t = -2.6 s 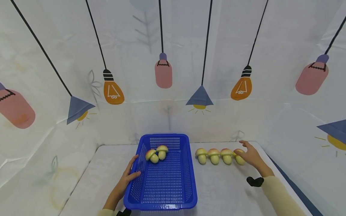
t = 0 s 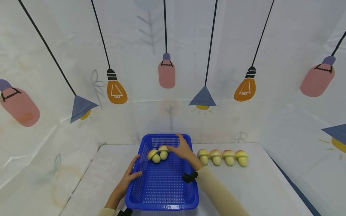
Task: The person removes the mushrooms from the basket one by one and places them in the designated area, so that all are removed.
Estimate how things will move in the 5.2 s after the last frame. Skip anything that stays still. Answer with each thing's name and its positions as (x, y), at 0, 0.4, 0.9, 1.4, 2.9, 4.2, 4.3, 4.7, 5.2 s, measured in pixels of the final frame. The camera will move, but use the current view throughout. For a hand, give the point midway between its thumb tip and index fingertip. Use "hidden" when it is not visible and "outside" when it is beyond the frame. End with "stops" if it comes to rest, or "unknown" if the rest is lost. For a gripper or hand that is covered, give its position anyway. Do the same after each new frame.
yellow toy mushroom with reddish cap: (164, 152) (164, 152) (164, 152) (164, 152) (164, 153) (170, 145) (171, 145) (178, 143) (187, 144)
right hand: (172, 141) (172, 143) (168, 145) (165, 146) (164, 152) (171, 143) (171, 143) (178, 141) (188, 142)

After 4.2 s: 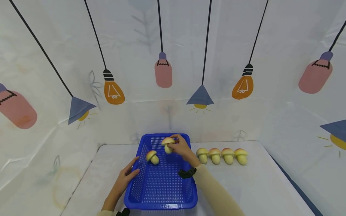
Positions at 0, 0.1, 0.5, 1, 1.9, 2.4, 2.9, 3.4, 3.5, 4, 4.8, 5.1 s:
yellow toy mushroom with reddish cap: (168, 145) (169, 144) (175, 142) (184, 144) (206, 146) (220, 147) (234, 148) (245, 148) (247, 148) (253, 148) (257, 151) (257, 153)
right hand: (169, 143) (169, 142) (175, 140) (186, 141) (208, 145) (224, 146) (238, 146) (250, 147) (252, 147) (258, 147) (264, 150) (264, 152)

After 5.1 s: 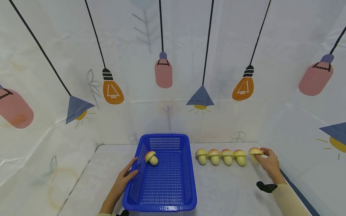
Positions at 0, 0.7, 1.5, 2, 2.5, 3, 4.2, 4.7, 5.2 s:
right hand: (263, 153) (260, 156) (261, 157) (259, 156) (259, 156) (260, 157) (259, 152) (243, 138) (214, 132)

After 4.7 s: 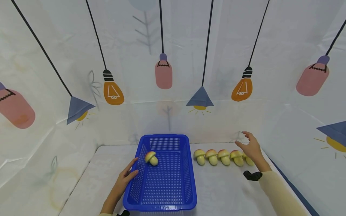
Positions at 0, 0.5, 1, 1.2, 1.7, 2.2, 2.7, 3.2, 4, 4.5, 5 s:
right hand: (242, 138) (213, 132) unknown

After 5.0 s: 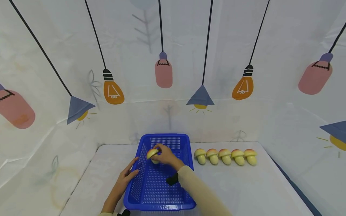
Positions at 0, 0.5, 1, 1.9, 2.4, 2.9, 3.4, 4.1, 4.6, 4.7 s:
yellow toy mushroom with reddish cap: (153, 155) (160, 145) (177, 133) (207, 132) (227, 135) (246, 142) (259, 146) (265, 152) (263, 155) (263, 155)
right hand: (152, 155) (159, 145) (177, 132) (208, 130) (229, 134) (249, 141) (264, 145) (271, 151) (269, 155) (269, 155)

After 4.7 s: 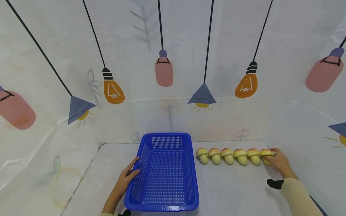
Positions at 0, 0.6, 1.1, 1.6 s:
left hand: (137, 165) (136, 164) (129, 162) (122, 163)

